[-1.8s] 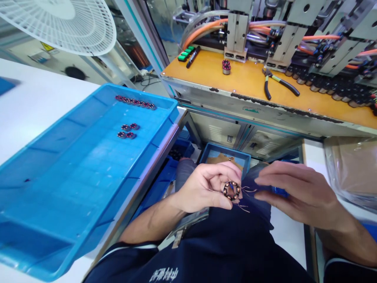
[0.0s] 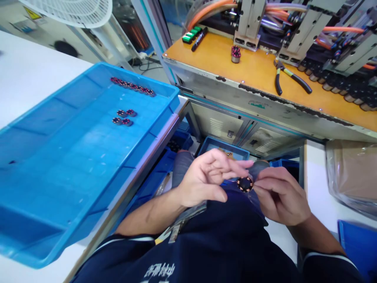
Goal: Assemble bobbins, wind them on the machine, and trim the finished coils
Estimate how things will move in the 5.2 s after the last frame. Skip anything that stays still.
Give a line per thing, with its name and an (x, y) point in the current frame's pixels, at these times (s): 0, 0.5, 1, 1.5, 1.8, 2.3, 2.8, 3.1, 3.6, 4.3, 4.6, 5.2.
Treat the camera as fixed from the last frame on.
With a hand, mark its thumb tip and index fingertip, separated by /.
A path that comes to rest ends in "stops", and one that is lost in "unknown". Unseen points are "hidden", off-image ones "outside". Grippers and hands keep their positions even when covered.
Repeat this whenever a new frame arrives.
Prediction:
wound bobbin coil with copper-gold spots: (245, 184) (247, 172) (244, 183) (247, 181) (247, 169) (248, 179) (245, 169) (243, 164) (252, 164) (262, 168) (252, 172) (246, 170)
left hand: (229, 199)/(231, 175) (238, 202)/(239, 178) (240, 190)/(244, 183) (233, 172)/(249, 177) (243, 188)/(237, 172) (242, 174)/(250, 184) (247, 183)/(231, 172) (243, 179)/(240, 165) (227, 144)/(231, 142) (234, 179)/(220, 128) (256, 193)/(262, 161) (248, 181)/(253, 166)
right hand: (256, 184)/(255, 188) (256, 176)/(256, 177) (259, 185)/(255, 188) (263, 181)/(260, 187) (265, 175)/(262, 181) (263, 182)/(261, 188) (261, 169)/(261, 176) (248, 176)/(250, 183) (246, 173)/(253, 162) (261, 167)/(272, 167) (252, 177)/(256, 176) (256, 179)/(256, 180)

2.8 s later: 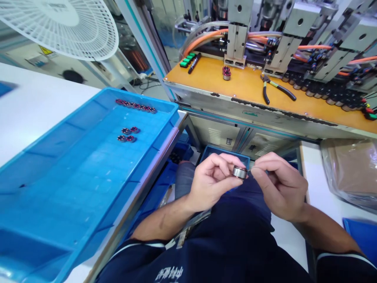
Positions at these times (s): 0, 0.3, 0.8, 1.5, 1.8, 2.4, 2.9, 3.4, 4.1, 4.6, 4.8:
wound bobbin coil with copper-gold spots: (240, 172) (238, 168) (247, 167) (257, 170) (247, 174) (242, 173) (236, 177) (230, 167) (212, 154) (219, 158) (217, 158)
cutting pliers with green-black handles: (272, 85) (272, 85) (272, 85) (272, 85) (272, 85) (272, 85) (272, 85) (272, 85) (280, 132) (241, 184) (240, 183)
left hand: (243, 184)/(228, 176) (240, 182)/(235, 169) (223, 151)/(227, 150) (232, 182)/(216, 139) (252, 193)/(253, 163) (244, 183)/(248, 169) (241, 181)/(249, 172) (229, 178)/(234, 172) (214, 164)/(215, 157) (219, 167)/(222, 161) (218, 168)/(221, 161)
right hand: (254, 171)/(254, 177) (243, 178)/(246, 185) (242, 175)/(247, 165) (256, 169)/(264, 168) (249, 179)/(252, 177) (251, 181)/(251, 181) (257, 180)/(251, 181) (264, 97)/(256, 103) (273, 150)/(270, 127) (250, 210)/(243, 176) (247, 210)/(235, 176)

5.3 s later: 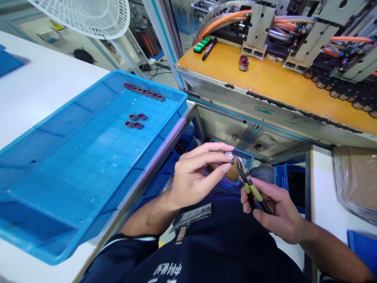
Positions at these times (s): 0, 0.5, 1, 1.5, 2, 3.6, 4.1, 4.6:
wound bobbin coil with copper-gold spots: (229, 157) (230, 161) (234, 166) (232, 168) (231, 168) (130, 139) (107, 115) (130, 116)
cutting pliers with green-black handles: (250, 186) (256, 181) (257, 190) (254, 192) (254, 192) hidden (284, 77) (285, 78)
left hand: (229, 168)/(235, 161) (228, 173)/(229, 168) (227, 178)/(218, 166) (226, 180)/(217, 166) (227, 181)/(217, 166) (145, 142)/(143, 136) (136, 108)/(122, 97) (249, 75)/(240, 44)
right hand: (255, 211)/(246, 177) (256, 202)/(251, 173) (264, 221)/(257, 183) (260, 221)/(255, 183) (259, 216)/(250, 184) unknown

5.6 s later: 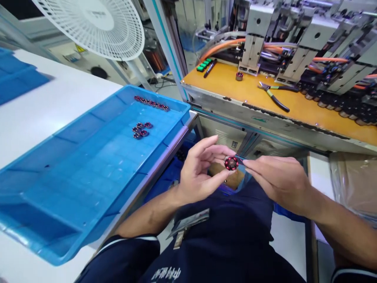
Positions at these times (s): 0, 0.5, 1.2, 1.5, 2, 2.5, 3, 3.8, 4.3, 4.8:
wound bobbin coil with red wire: (232, 163) (221, 155) (232, 167) (232, 168) (233, 169) (232, 163) (239, 169) (236, 175) (238, 182) (239, 186)
left hand: (233, 173)/(220, 136) (228, 166)/(205, 130) (233, 179)/(220, 143) (233, 180)/(220, 141) (233, 180)/(219, 140) (233, 174)/(221, 136) (238, 182)/(232, 147) (235, 186)/(241, 169) (239, 194)/(243, 179) (239, 201)/(242, 181)
right hand: (251, 172)/(243, 168) (257, 184)/(244, 184) (236, 173)/(240, 171) (236, 177)/(243, 174) (237, 178)/(243, 175) (249, 174)/(256, 163) (244, 172)/(246, 180) (248, 182)/(258, 190) (252, 181)/(259, 187) (240, 172)/(248, 178)

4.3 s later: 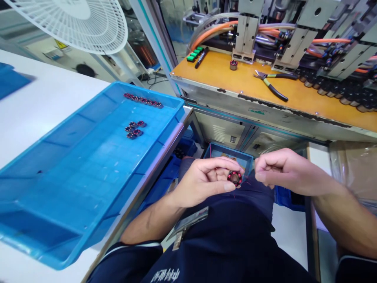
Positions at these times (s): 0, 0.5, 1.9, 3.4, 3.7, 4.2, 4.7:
wound bobbin coil with red wire: (234, 178) (236, 182) (237, 187) (241, 182) (240, 173) (241, 184) (242, 174)
left hand: (237, 190)/(240, 175) (237, 198)/(240, 176) (241, 209)/(244, 182) (239, 200)/(244, 171) (235, 188)/(241, 170) (230, 186)/(244, 174) (239, 199)/(232, 179)
right hand: (250, 176)/(258, 182) (237, 168)/(246, 173) (250, 188)/(250, 196) (251, 182)/(250, 185) (251, 177)/(249, 180) (254, 187)/(250, 191) (255, 176)/(253, 178)

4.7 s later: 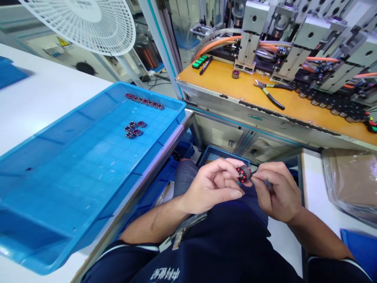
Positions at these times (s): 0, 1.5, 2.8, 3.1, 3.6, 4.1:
wound bobbin coil with red wire: (243, 174) (241, 165) (239, 166) (238, 172) (243, 173) (247, 165)
left hand: (240, 197)/(235, 178) (240, 181)/(233, 169) (240, 178)/(236, 166) (236, 181)/(238, 174) (242, 186)/(243, 175) (252, 184)/(249, 158)
right hand: (255, 177)/(254, 178) (255, 170)/(253, 171) (252, 174)/(253, 176) (255, 157)/(250, 168) (242, 183)/(235, 175) (247, 169)/(249, 168)

